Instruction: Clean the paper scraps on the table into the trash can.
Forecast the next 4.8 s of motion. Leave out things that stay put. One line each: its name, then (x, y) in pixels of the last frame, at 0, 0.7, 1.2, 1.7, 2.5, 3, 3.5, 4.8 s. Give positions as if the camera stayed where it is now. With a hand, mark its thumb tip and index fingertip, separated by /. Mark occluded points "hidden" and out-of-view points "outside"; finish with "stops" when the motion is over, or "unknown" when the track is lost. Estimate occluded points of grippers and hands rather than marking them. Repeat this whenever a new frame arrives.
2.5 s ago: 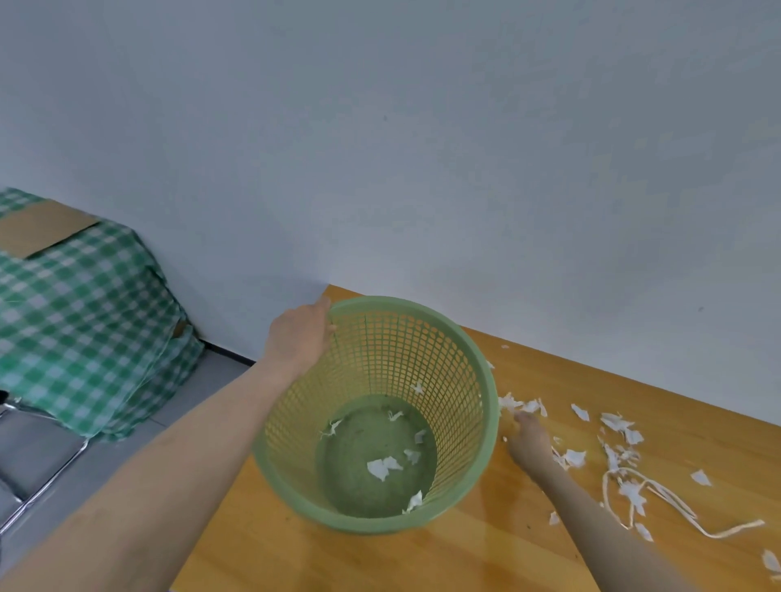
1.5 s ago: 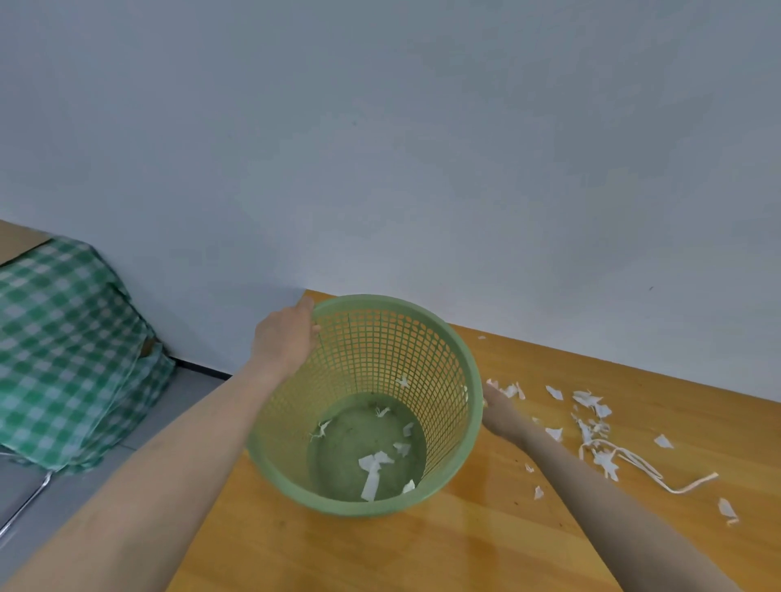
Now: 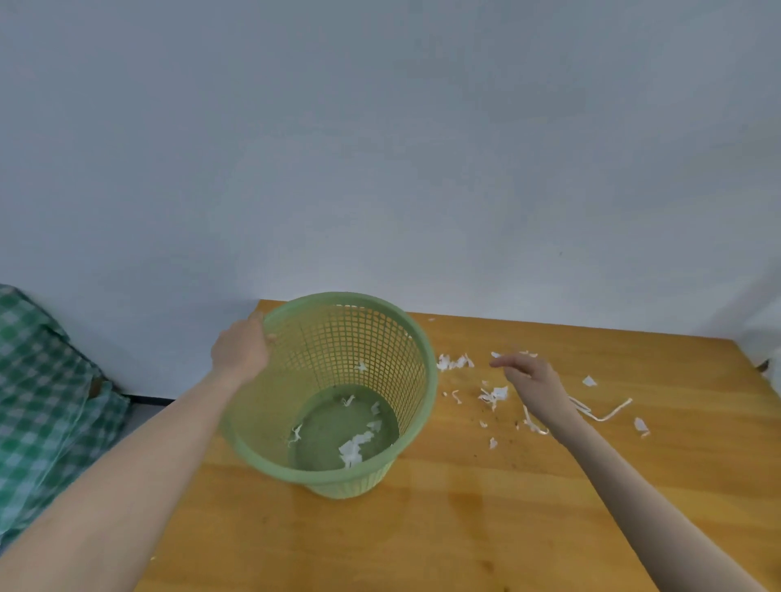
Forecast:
green plastic mesh trash can: (332, 393) (358, 384) (359, 384) (361, 385) (360, 385) (356, 373) (344, 330) (374, 372)
left hand: (266, 333)/(256, 327) (285, 376)/(268, 332) (267, 381)/(263, 325) (268, 378)/(266, 323) (282, 371)/(273, 335) (274, 338)/(272, 336) (262, 316)/(259, 302) (293, 336)/(297, 319)
right hand: (509, 367)/(488, 364) (554, 452)/(536, 425) (514, 457)/(479, 446) (517, 457)/(486, 437) (464, 344)/(438, 329) (444, 324)/(437, 315) (454, 391)/(440, 366) (488, 301)/(468, 288)

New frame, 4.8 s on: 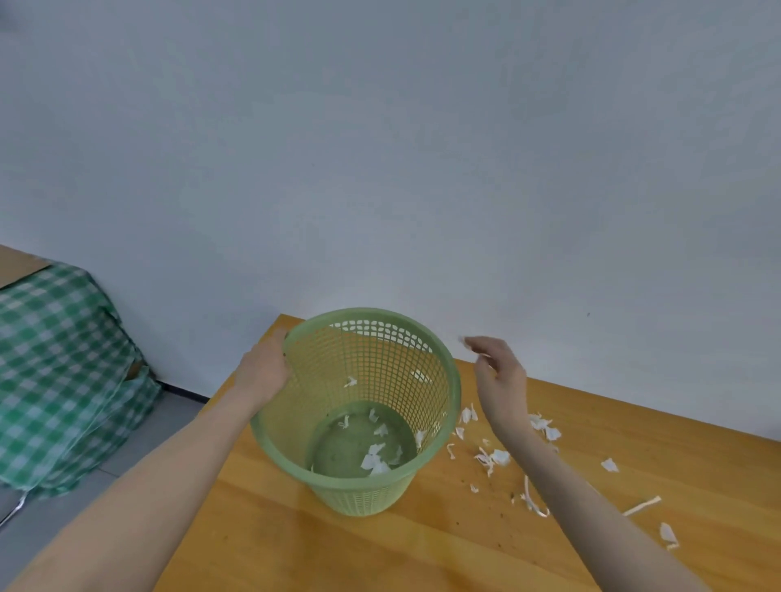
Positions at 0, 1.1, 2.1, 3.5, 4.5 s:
white paper scrap: (500, 456) (500, 456) (500, 456) (436, 348) hidden
right hand: (482, 355)/(463, 337) (564, 552)/(565, 518) (428, 397)/(410, 376) (446, 383)/(436, 345) (476, 490)/(461, 450)

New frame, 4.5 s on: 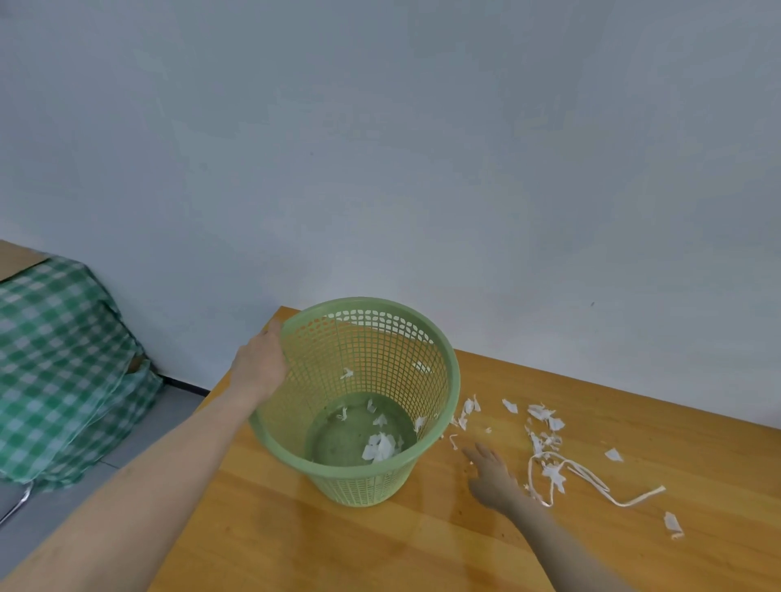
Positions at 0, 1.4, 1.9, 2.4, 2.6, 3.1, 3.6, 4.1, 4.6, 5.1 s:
green plastic mesh trash can: (355, 398) (358, 397) (357, 397) (360, 397) (362, 394) (361, 395) (357, 397) (357, 397) (348, 389) (340, 373)
left hand: (271, 356)/(277, 339) (267, 355)/(277, 337) (269, 357)/(276, 339) (267, 357)/(277, 337) (268, 356)/(276, 336) (265, 357)/(275, 336) (268, 355)/(272, 335) (269, 358)/(274, 336) (262, 351)/(269, 337) (256, 340)/(259, 326)
right hand: (479, 480)/(463, 440) (489, 364)/(464, 325) (460, 358)/(427, 347) (484, 461)/(460, 427) (478, 455)/(452, 430) (482, 458)/(464, 424) (467, 353)/(443, 324) (456, 362)/(425, 340) (476, 458)/(463, 423) (464, 452)/(439, 423)

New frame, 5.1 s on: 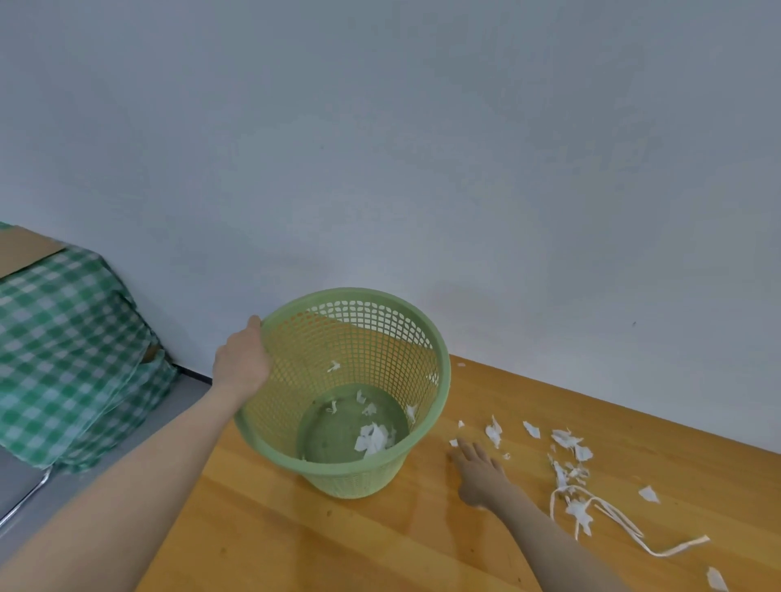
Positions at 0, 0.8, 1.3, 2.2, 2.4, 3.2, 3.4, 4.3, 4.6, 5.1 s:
white paper scrap: (493, 433) (493, 433) (493, 433) (493, 433) (493, 433) (489, 438) (489, 437) (381, 331) (357, 416) hidden
right hand: (476, 480)/(450, 444) (427, 372)/(425, 321) (464, 380)/(477, 354) (499, 471)/(495, 436) (503, 478)/(489, 434) (508, 474)/(492, 439) (500, 472)/(485, 435) (384, 380)/(374, 337) (377, 401)/(365, 368) (453, 418)/(467, 387)

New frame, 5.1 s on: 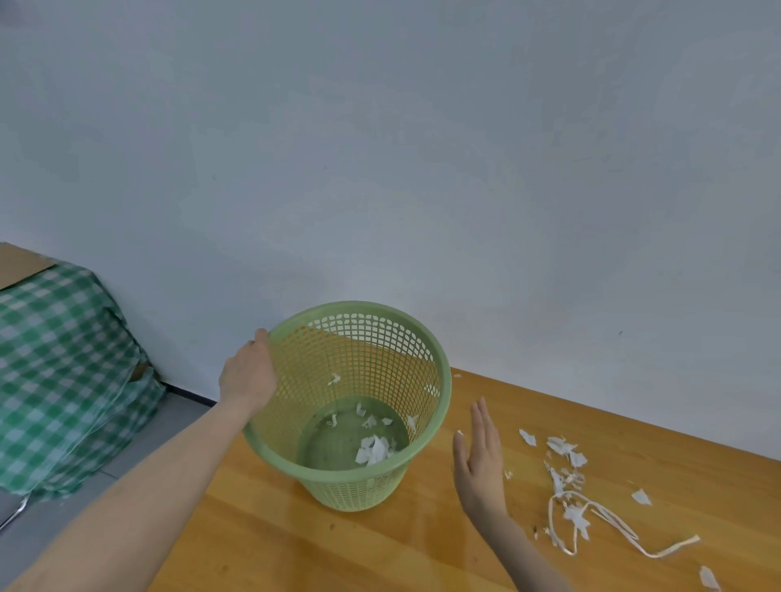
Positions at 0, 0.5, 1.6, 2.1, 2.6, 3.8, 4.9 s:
right hand: (459, 426)/(471, 397) (490, 471)/(492, 447) (458, 397)/(459, 362) (463, 465)/(456, 433) (462, 463)/(459, 440) (471, 484)/(454, 460) (429, 373)/(417, 366)

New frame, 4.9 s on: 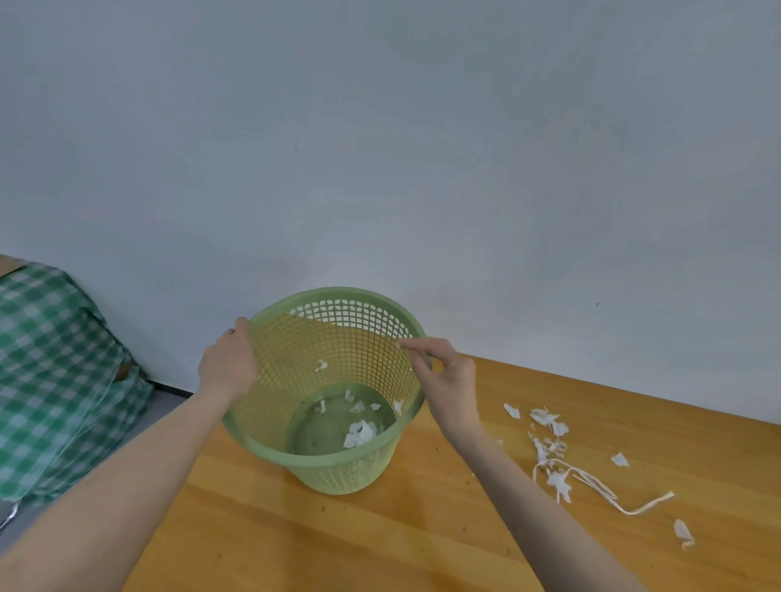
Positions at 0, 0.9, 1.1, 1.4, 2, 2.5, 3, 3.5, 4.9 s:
long white string: (593, 482) (599, 490) (630, 500) (539, 337) (346, 399) (343, 406) stops
white paper scrap: hidden hidden hidden hidden hidden hidden (559, 483) (539, 478) (370, 363)
right hand: (409, 353)/(396, 345) (575, 524)/(559, 526) (583, 472)/(574, 472) (535, 340)/(525, 328) (361, 398)/(346, 393) (517, 437)/(520, 404) (568, 520)/(554, 482) (561, 519)/(536, 479) (386, 408)/(372, 364)

